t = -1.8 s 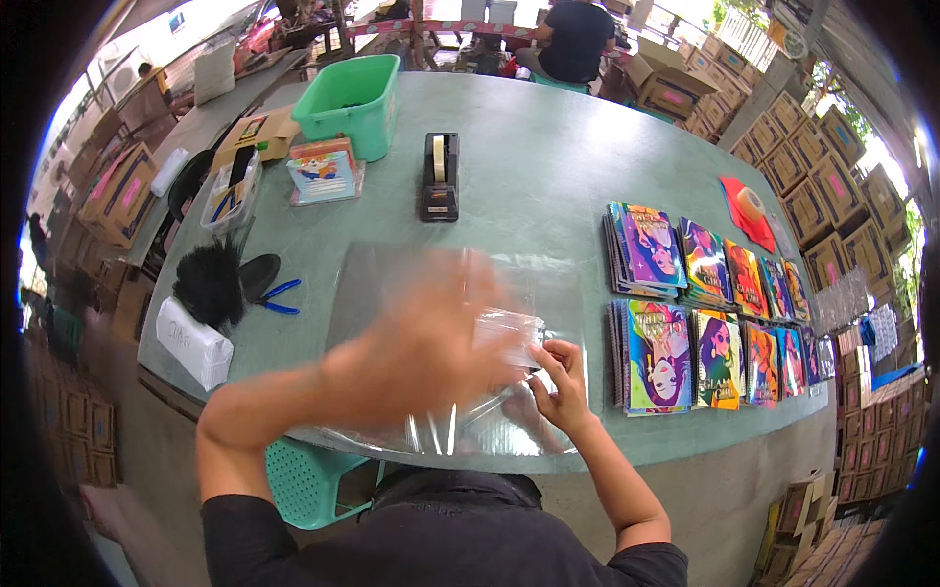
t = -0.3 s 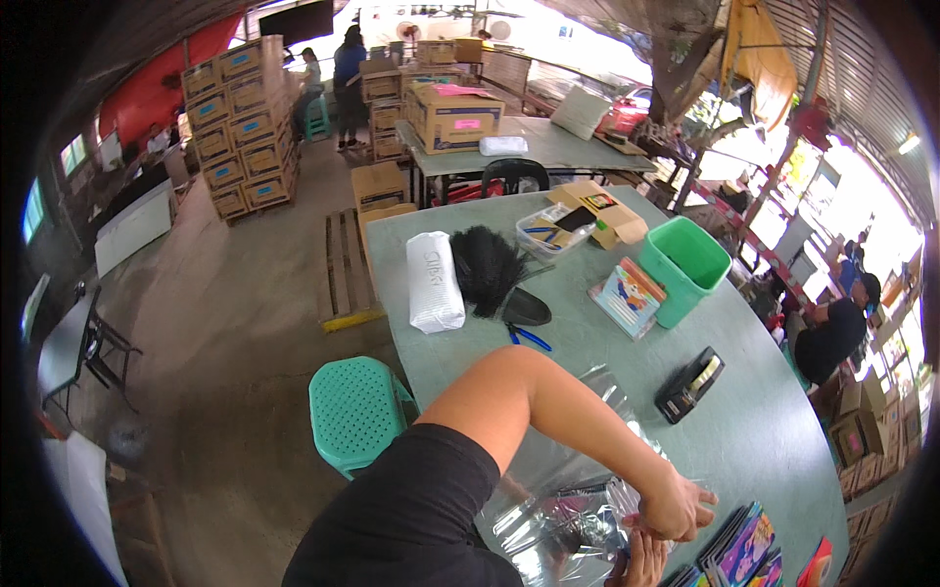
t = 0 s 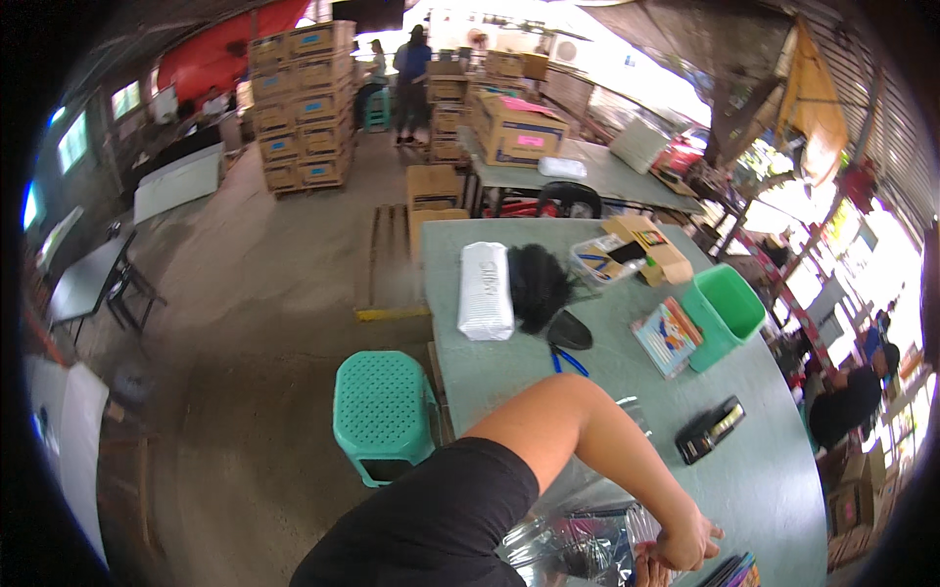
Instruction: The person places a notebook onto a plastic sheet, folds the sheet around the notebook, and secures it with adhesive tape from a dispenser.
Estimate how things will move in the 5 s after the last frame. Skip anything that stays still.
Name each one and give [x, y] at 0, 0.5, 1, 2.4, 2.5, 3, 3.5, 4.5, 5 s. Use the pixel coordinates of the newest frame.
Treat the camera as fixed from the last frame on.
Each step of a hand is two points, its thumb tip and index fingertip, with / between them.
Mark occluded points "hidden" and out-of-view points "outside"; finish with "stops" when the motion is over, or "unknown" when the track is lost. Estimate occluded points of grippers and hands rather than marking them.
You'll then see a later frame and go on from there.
plastic-wrapped notebook bundle: [595, 546] [593, 542] [598, 547] [608, 539] [608, 538] [634, 542] [631, 532] [634, 540] [639, 529]
left hand: [652, 556]/[673, 556] [685, 551]/[708, 538] [644, 558]/[650, 548] [656, 542]/[670, 525] [660, 537]/[673, 524] [602, 563]/[608, 561] [602, 549]/[610, 557] [701, 445]/[691, 446] [622, 534]/[608, 539]
right hand: [637, 577]/[643, 557] [640, 578]/[649, 559] [635, 575]/[656, 570] [668, 562]/[683, 553] [668, 560]/[677, 552] [647, 583]/[651, 577] [620, 568]/[641, 535] [619, 575]/[642, 535] [630, 566]/[652, 530]

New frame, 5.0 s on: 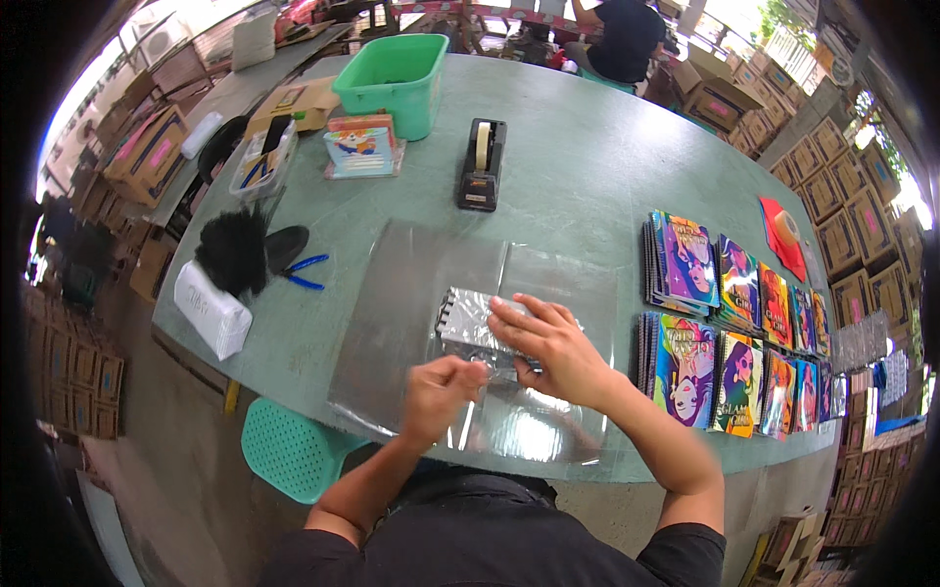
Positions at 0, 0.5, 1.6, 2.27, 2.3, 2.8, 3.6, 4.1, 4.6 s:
plastic-wrapped notebook bundle: [492, 326] [486, 386] [852, 405] [842, 397] stops
stack of blue and pink spiral notebooks: hidden hidden hidden hidden hidden hidden [763, 402] [772, 392] [790, 387]
purple spiral notebook: [686, 260] [686, 260] [686, 260] [691, 260] [674, 260] [763, 301] hidden hidden hidden
green and purple spiral notebook: [683, 370] [683, 370] [683, 370] [683, 370] [683, 370] [683, 370] [748, 399] hidden hidden
cream and yellow spiral notebook: [739, 383] [739, 383] [739, 383] [739, 383] [739, 383] [739, 383] [738, 387] [777, 388] hidden
left hand: [473, 357]/[472, 371] [420, 386]/[430, 377] [797, 414]/[802, 397] [680, 263]/[666, 245] [663, 263]/[645, 245] [766, 337]/[765, 326] [736, 380]/[733, 359] [767, 393]/[771, 389] [781, 316]/[780, 303]
right hand: [525, 364]/[493, 324] [575, 403]/[564, 388] [854, 417]/[847, 411] [856, 421]/[857, 417] [859, 415]/[860, 411] [787, 337]/[770, 328] [776, 391]/[771, 373] [780, 380]/[770, 374] [804, 393]/[799, 381]

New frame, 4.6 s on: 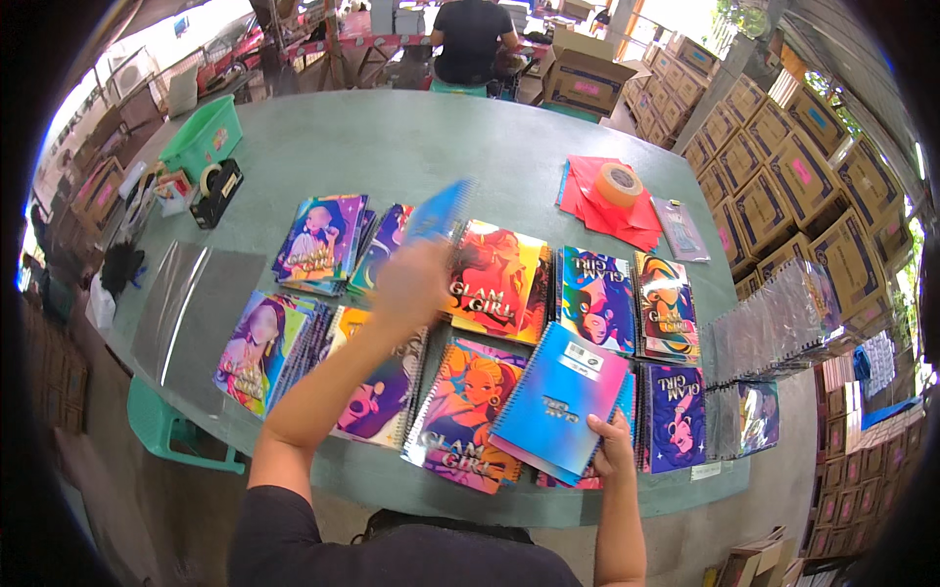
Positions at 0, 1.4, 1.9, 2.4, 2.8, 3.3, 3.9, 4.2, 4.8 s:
stack of blue and pink spiral notebooks: [562, 404] [653, 436] [659, 431] [655, 435] [663, 427] [686, 422] [663, 434] [660, 487] [627, 503]
blue spiral notebook with pink girl: [589, 423] [589, 423] [589, 423] [609, 383] [661, 417] hidden hidden hidden hidden
blue and white spiral notebook: [596, 298] [596, 298] [596, 298] [596, 298] [594, 299] [691, 407] [667, 429] [670, 483] hidden
orange and cream spiral notebook: [667, 305] [667, 305] [667, 305] [667, 305] [667, 305] [667, 305] [667, 304] [654, 279] [630, 501]
dark violet spiral notebook: [674, 417] [674, 417] [674, 417] [674, 417] [674, 417] [674, 417] [674, 417] [674, 417] [652, 403]
left hand: [448, 283]/[441, 264] [634, 392]/[610, 354] [581, 381]/[554, 357] [590, 379]/[579, 359] [591, 346]/[606, 334] [711, 331]/[687, 336] [655, 320]/[644, 286] [645, 293]/[630, 275] [654, 383]/[689, 367]
right hand: [591, 416]/[595, 394] [679, 430]/[663, 416] [684, 450]/[672, 422] [682, 453]/[670, 425] [688, 449]/[672, 426] [707, 440]/[679, 434] [690, 459]/[673, 436] [681, 516]/[670, 489] [653, 528]/[645, 505]

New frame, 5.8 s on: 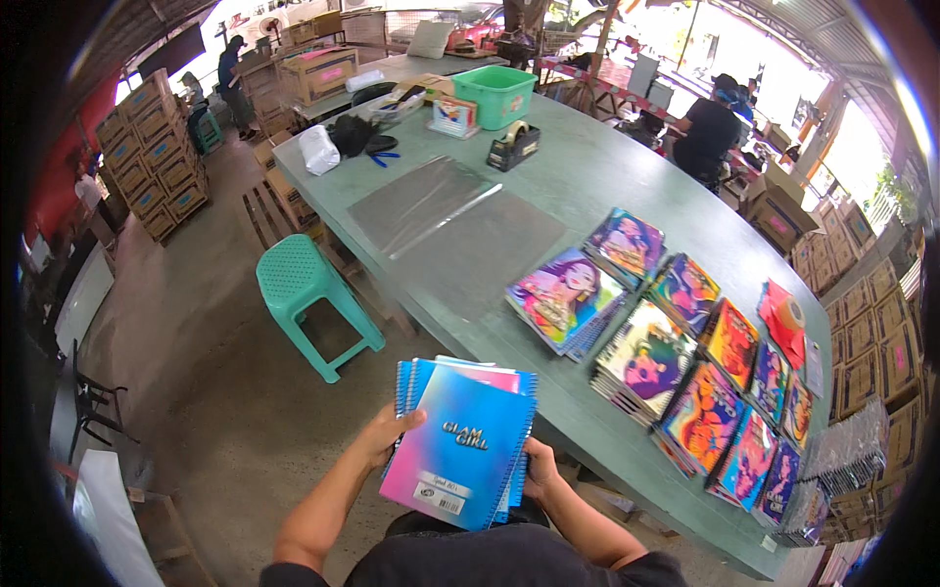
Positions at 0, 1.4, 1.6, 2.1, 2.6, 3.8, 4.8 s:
stack of blue and pink spiral notebooks: [461, 443] [430, 180] [438, 192] [440, 218] [458, 208] stops
clear plastic sheet: [455, 232] [455, 232] [455, 232] [455, 232] [455, 232] [457, 251] [458, 240]
left hand: [424, 415]/[428, 399] [408, 204]/[431, 171] [415, 225]/[432, 187] [414, 232]/[434, 217] [405, 230]/[432, 226] [464, 312]/[463, 298] [438, 290]/[456, 282]
right hand: [518, 440]/[498, 434] [424, 191]/[480, 188] [423, 198]/[474, 196] [426, 230]/[468, 213] [436, 235]/[462, 249] [498, 260]/[489, 283] [497, 236]/[525, 253]

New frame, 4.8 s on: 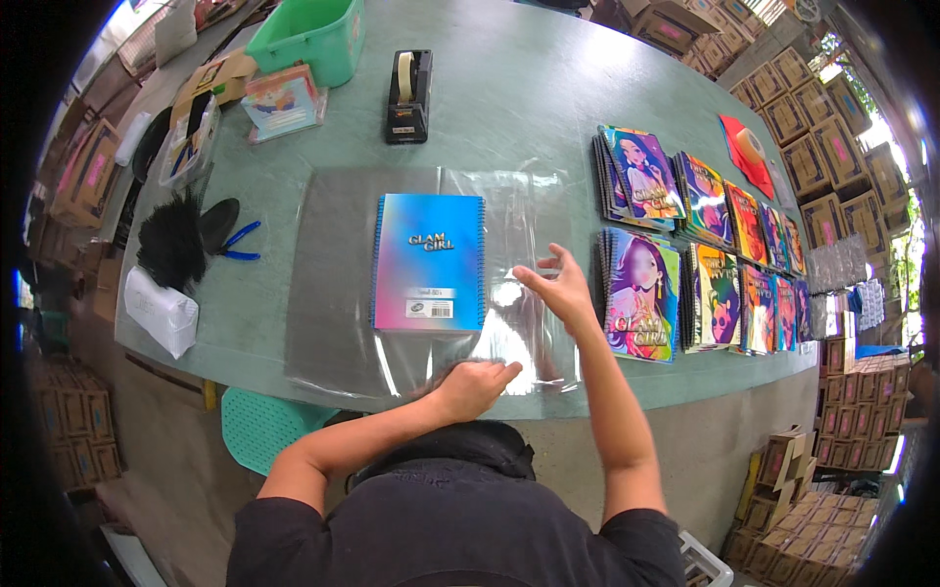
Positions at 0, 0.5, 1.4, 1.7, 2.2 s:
clear plastic sheet: [441, 286] [414, 277] [422, 263] [429, 272] [388, 274]
left hand: [502, 383]/[518, 363] [421, 239]/[401, 210] [428, 177]/[436, 171] [463, 188]/[456, 175] [336, 245]/[333, 234]
right hand: [526, 275]/[547, 257] [471, 274]/[486, 282] [409, 296]/[434, 252] unknown

